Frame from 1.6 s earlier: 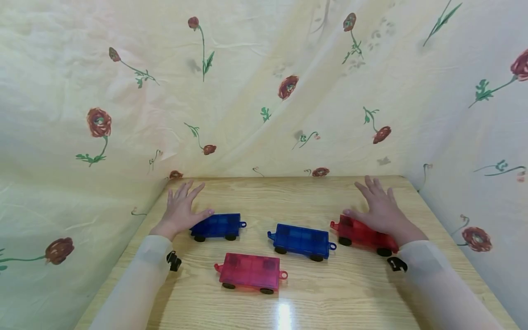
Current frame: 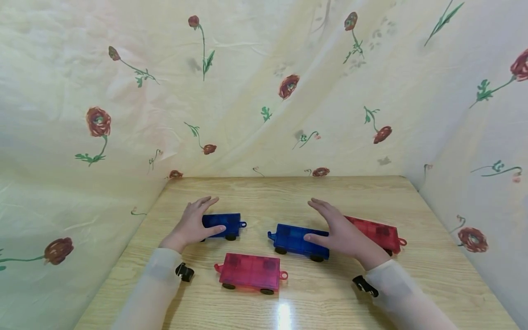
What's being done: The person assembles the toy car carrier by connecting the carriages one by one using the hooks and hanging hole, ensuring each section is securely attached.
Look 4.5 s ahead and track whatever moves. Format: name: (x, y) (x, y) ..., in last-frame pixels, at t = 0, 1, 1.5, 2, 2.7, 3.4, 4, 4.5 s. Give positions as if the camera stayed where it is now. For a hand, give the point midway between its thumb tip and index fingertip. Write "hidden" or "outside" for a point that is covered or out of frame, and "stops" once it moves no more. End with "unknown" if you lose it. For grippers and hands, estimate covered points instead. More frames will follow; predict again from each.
blue toy carriage: (216, 225) (216, 225) (215, 227) (214, 229) (211, 230) (205, 227) (206, 227) (208, 230)
pinkish-red toy carriage: (250, 272) (250, 272) (250, 272) (251, 272) (253, 267) (257, 259) (263, 250) (266, 245)
blue toy carriage: (302, 241) (302, 241) (302, 241) (302, 241) (302, 241) (309, 237) (315, 237) (320, 237)
left hand: (231, 213) (234, 224) (231, 228) (230, 231) (228, 231) (221, 229) (222, 228) (225, 231)
right hand: (315, 218) (272, 256) (266, 271) (267, 274) (270, 268) (275, 259) (279, 252) (281, 248)

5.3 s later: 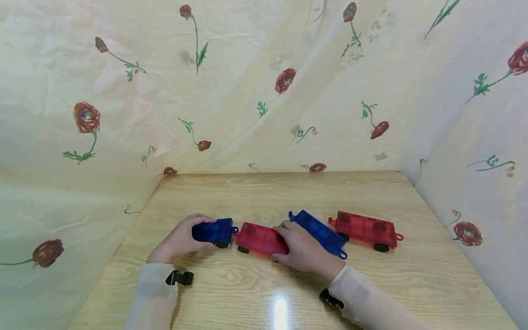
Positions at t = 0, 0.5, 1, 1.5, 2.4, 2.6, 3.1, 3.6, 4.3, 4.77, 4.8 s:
blue toy carriage: (208, 232) (207, 231) (206, 232) (205, 234) (202, 235) (203, 235) (198, 235) (198, 235) (199, 236) (193, 237) (193, 237)
pinkish-red toy carriage: (264, 241) (264, 241) (264, 241) (264, 241) (259, 241) (259, 241) (259, 241) (259, 242) (257, 242) (253, 242) (253, 242)
left hand: (224, 233) (223, 233) (223, 233) (222, 237) (217, 235) (218, 234) (247, 231) (270, 239) (274, 243) (270, 243) (269, 243)
right hand: (280, 243) (280, 243) (280, 243) (280, 244) (299, 235) (308, 231) (319, 230) (320, 232) stops

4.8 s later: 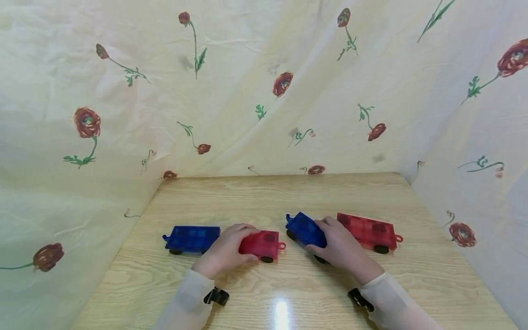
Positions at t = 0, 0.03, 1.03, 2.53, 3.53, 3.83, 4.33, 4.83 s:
pinkish-red toy carriage: (252, 244) (252, 244) (247, 244) (242, 242) stops
blue toy carriage: (314, 235) (314, 235) (312, 236) (308, 241) (304, 245) stops
left hand: (269, 245) (269, 245) (264, 245) (258, 243) stops
right hand: (319, 235) (319, 235) (318, 237) (314, 241) (311, 244) stops

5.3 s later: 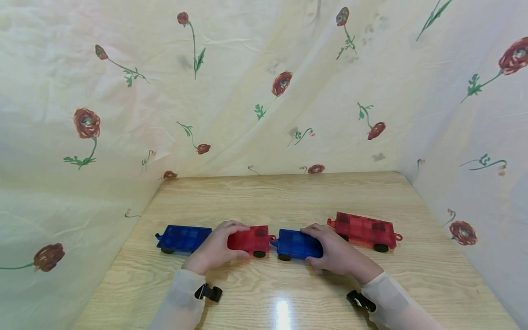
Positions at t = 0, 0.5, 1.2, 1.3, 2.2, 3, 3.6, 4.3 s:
blue toy carriage: (184, 238) (185, 238) (183, 239) (183, 239) (178, 238) (173, 238) stops
pinkish-red toy carriage: (242, 240) (243, 240) (241, 242) (241, 242) (236, 241) (230, 240) stops
blue toy carriage: (306, 246) (306, 246) (306, 245) (306, 245) (300, 245) (293, 245) stops
left hand: (259, 242) (259, 242) (258, 244) (258, 243) (253, 244) (247, 243) (251, 237) (282, 238)
right hand: (310, 244) (310, 244) (311, 244) (310, 244) (312, 242) (347, 223) (359, 220) (360, 223)

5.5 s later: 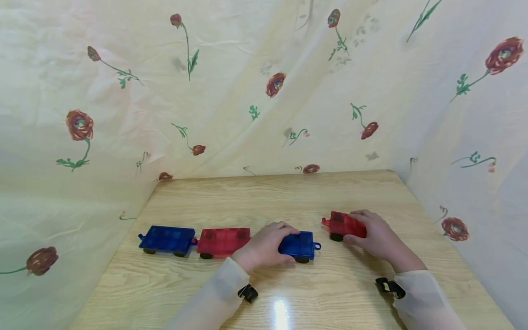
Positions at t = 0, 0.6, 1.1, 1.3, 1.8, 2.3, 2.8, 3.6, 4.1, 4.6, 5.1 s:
blue toy carriage: (167, 239) (163, 239) (157, 239) (156, 239) (154, 239) stops
pinkish-red toy carriage: (224, 241) (218, 242) (212, 243) (211, 244) (208, 244) stops
blue toy carriage: (287, 245) (281, 245) (275, 245) (273, 245) (270, 247) (269, 246) stops
red toy carriage: (359, 228) (355, 231) (349, 233) (347, 233) (340, 236) (336, 239) (334, 241) stops
left hand: (307, 247) (301, 246) (295, 246) (293, 247) (290, 250) stops
right hand: (353, 227) (350, 229) (345, 232) (343, 233) (337, 236) (331, 239) (330, 241) stops

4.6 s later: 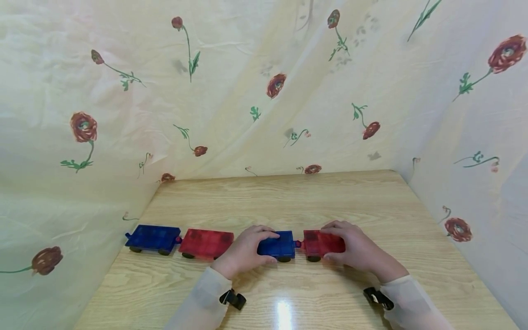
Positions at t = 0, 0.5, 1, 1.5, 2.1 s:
blue toy carriage: (153, 238) (153, 238) (156, 238) (162, 238) (178, 240)
pinkish-red toy carriage: (207, 243) (207, 243) (209, 244) (216, 242) (233, 246)
blue toy carriage: (267, 245) (267, 245) (270, 245) (279, 245) (297, 243)
red toy carriage: (333, 244) (333, 244) (336, 243) (344, 241) (361, 240)
left hand: (288, 248) (287, 248) (283, 246) (255, 244) (213, 242)
right hand: (329, 244) (330, 244) (332, 243) (340, 242) (358, 240)

